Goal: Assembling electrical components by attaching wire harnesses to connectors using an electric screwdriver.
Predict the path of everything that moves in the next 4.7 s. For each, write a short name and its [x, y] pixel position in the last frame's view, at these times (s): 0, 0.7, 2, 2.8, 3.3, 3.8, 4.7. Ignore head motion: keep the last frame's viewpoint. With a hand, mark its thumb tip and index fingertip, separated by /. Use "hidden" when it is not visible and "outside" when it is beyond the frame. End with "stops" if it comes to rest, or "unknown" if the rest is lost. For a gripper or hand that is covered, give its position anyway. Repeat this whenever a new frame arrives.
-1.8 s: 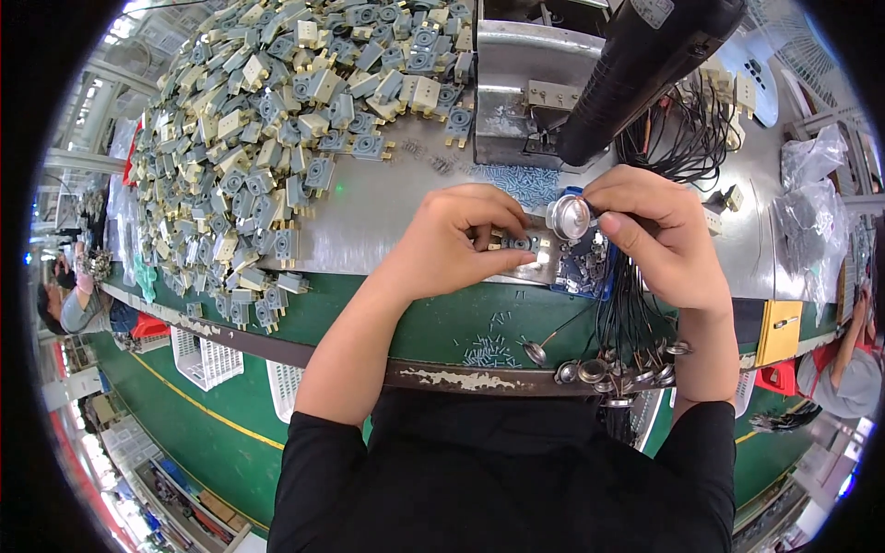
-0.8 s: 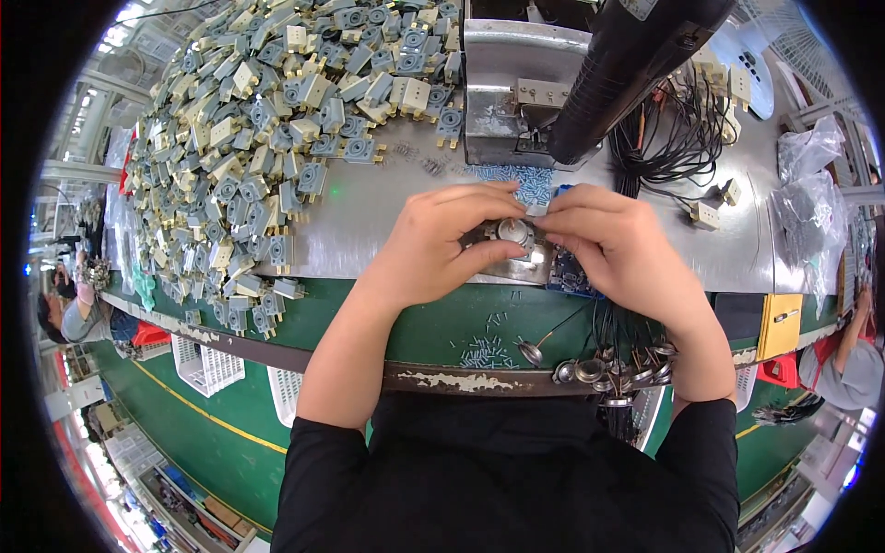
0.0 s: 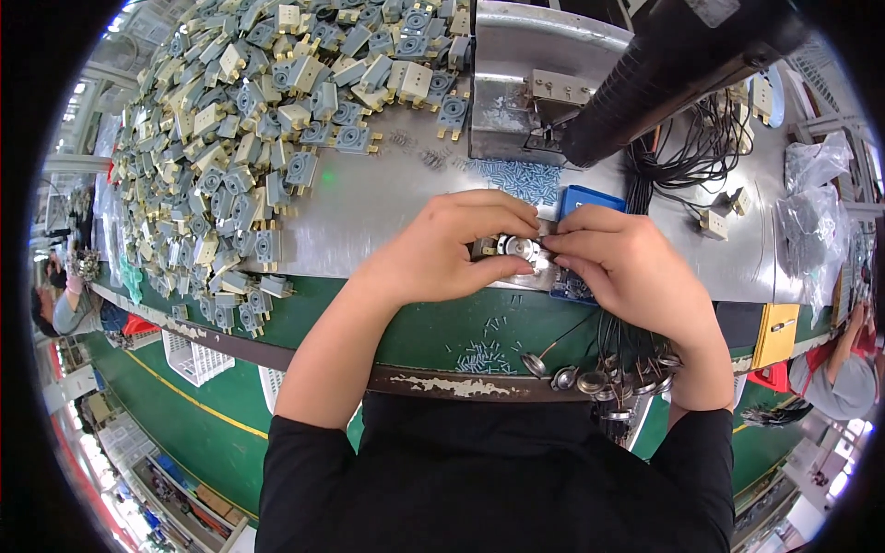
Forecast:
black electric screwdriver: [671, 72] [671, 72] [671, 72] [719, 22] [695, 9] outside [651, 200]
right hand: [575, 264]/[555, 247] [600, 235]/[572, 222] [573, 247]/[589, 227] unknown

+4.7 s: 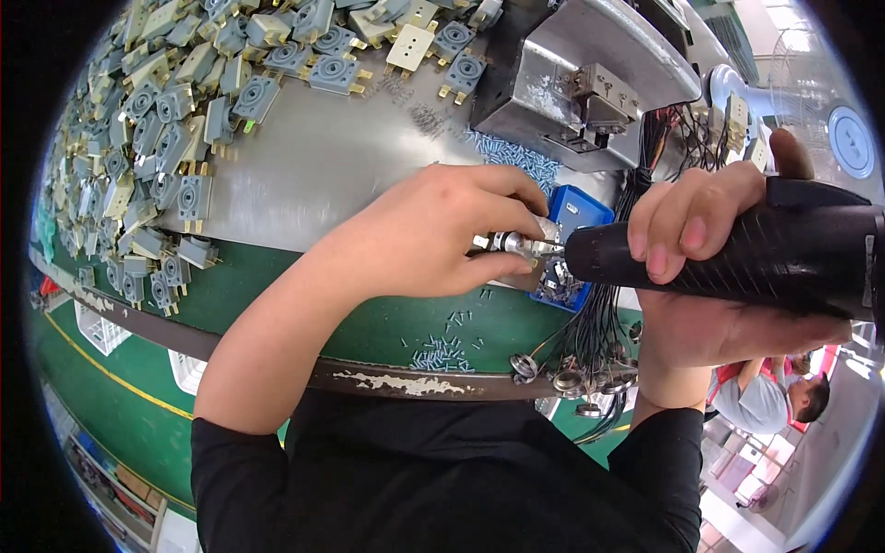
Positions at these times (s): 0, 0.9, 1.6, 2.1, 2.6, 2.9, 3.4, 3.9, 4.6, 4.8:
black electric screwdriver: [733, 257] [711, 288] [774, 125] [771, 106] [791, 118] [784, 115] [778, 100] [776, 168] [701, 227] [694, 232]
right hand: [805, 423]/[789, 133] [756, 451]/[752, 218] [870, 238]/[787, 46] [864, 203]/[764, 28] unknown

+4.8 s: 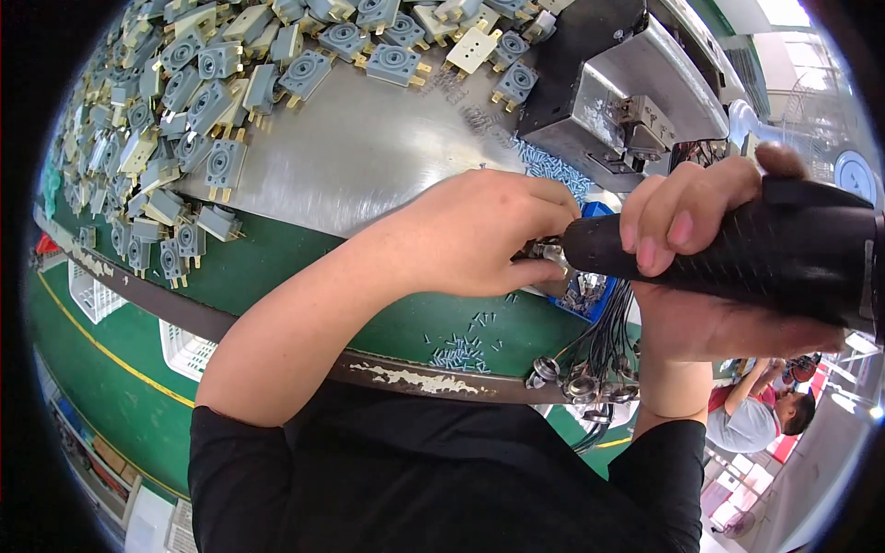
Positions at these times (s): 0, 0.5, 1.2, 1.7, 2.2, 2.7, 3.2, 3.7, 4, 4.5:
black electric screwdriver: [733, 256] [717, 270] [780, 183] [773, 149] stops
round metal capsule with black wire: [549, 250] [545, 248] [559, 263] [554, 275] [562, 244] [608, 318] [637, 372] [654, 409] [657, 401] [652, 412]
grey and cream connector block: [535, 252] [535, 252] [535, 252] [535, 272] [549, 247] [772, 181] stops
round metal capsule with black wire: hidden hidden hidden hidden hidden hidden hidden [673, 373] [681, 370] [718, 347]
left hand: [551, 276]/[560, 240] [551, 277]/[559, 239] [550, 282]/[578, 251] [540, 287]/[561, 261] [543, 255]/[552, 204] [553, 300]/[561, 242] [554, 318]/[564, 292] [558, 316]/[558, 293] [586, 353]/[612, 329] [636, 360]/[645, 331]
right hand: [815, 450]/[767, 107] [780, 437]/[740, 155] [849, 247]/[760, 92] [586, 318]/[592, 262] [569, 280]/[596, 256] [765, 181]/[758, 199] [632, 250]/[632, 255] [648, 270]/[638, 288] [647, 322]/[634, 332] [698, 288]/[672, 323]

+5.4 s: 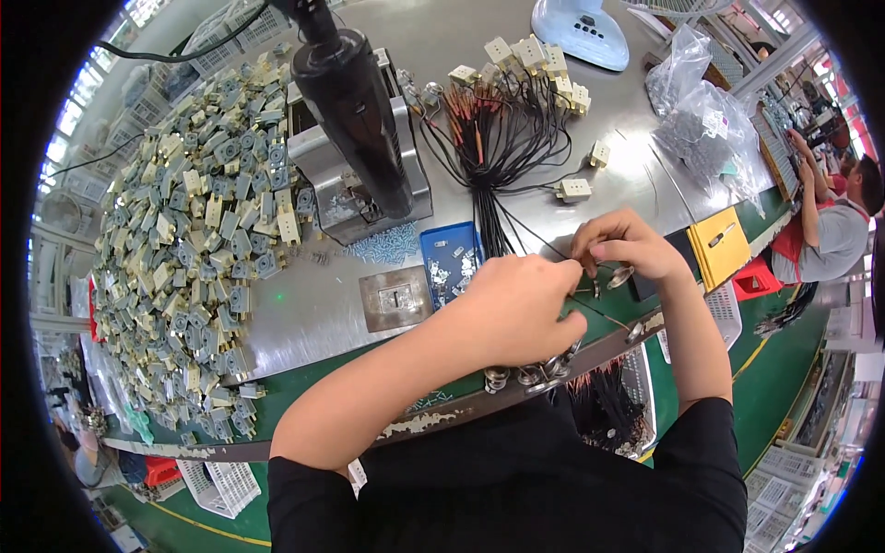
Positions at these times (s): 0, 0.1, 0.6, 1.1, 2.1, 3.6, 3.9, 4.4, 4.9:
round metal capsule with black wire: [637, 332] [577, 350] [344, 323] [338, 295] [389, 315] [362, 287] [379, 303] [365, 287] [380, 300]
left hand: [566, 314]/[552, 300] [543, 329]/[530, 321] [379, 313]/[369, 334] [343, 287]/[342, 293] [382, 330]/[402, 287] [368, 288]/[365, 272] [352, 296]/[406, 287] [375, 287]/[379, 269] [383, 300]/[402, 310]
right hand: [594, 257]/[580, 259] [577, 267]/[563, 264] [449, 335]/[407, 263] [403, 287]/[388, 283] [419, 318]/[420, 304] [399, 296]/[368, 276] [415, 299]/[379, 287] [405, 295]/[356, 272] [413, 294]/[373, 278]

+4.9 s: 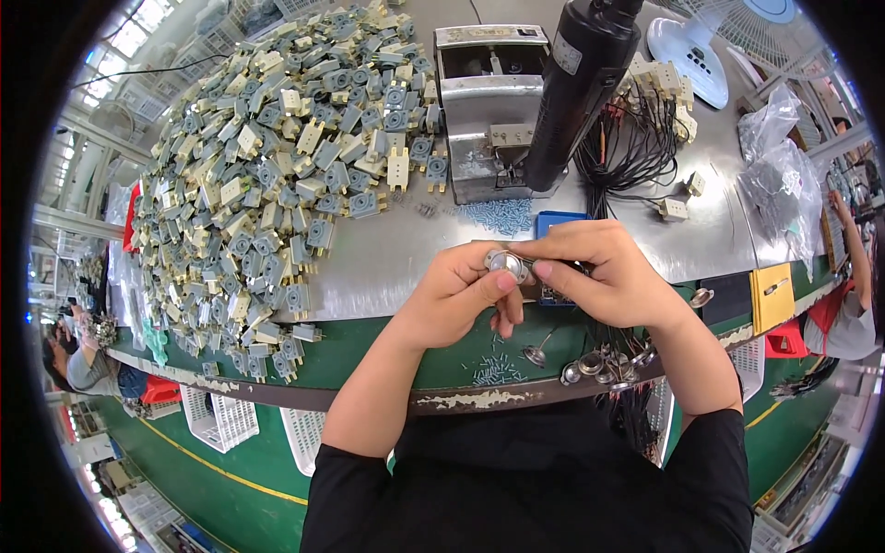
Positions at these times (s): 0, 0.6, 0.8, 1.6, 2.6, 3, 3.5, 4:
round metal capsule with black wire: [506, 267] [510, 257] [554, 284] [532, 299] [600, 278] [598, 295] [602, 305] [641, 250]
grey and cream connector block: [365, 205] [365, 205] [365, 205] [407, 254] [505, 271] [498, 267] stops
left hand: [508, 268]/[520, 282] [520, 256]/[528, 273] [457, 230]/[445, 210] [405, 267]/[385, 231] [495, 290]/[506, 259] [362, 228]/[354, 211] [384, 221]/[377, 213] [480, 249]/[492, 231]
right hand: [544, 268]/[508, 243] [548, 287]/[512, 241] [574, 267]/[551, 222] [569, 275]/[570, 264] [586, 245]/[579, 236] [589, 252]/[581, 243] [598, 263]/[589, 254] [647, 271]/[629, 262]

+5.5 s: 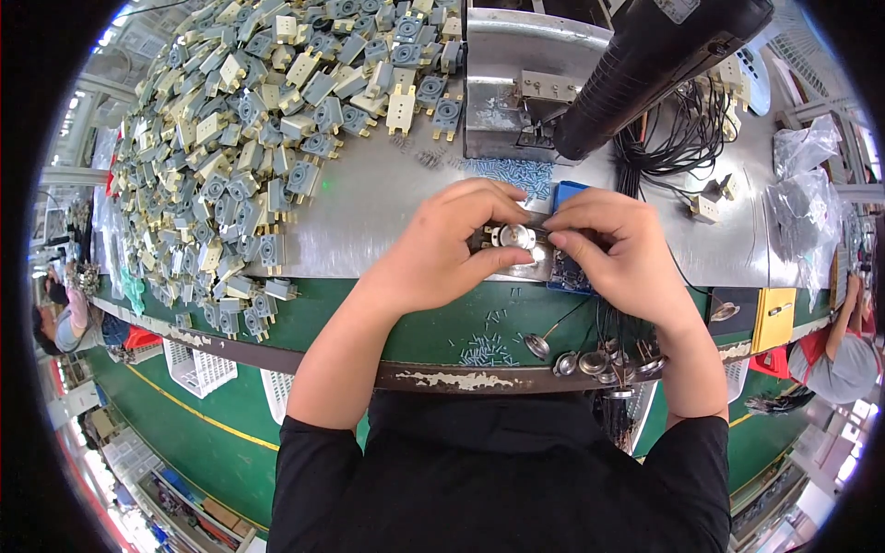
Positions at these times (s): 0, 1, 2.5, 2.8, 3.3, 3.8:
right hand: [562, 241]/[554, 229] [576, 240]/[552, 229] [547, 232]/[548, 212] [544, 224]/[542, 214] [548, 233]/[540, 223] [681, 137]/[662, 110]

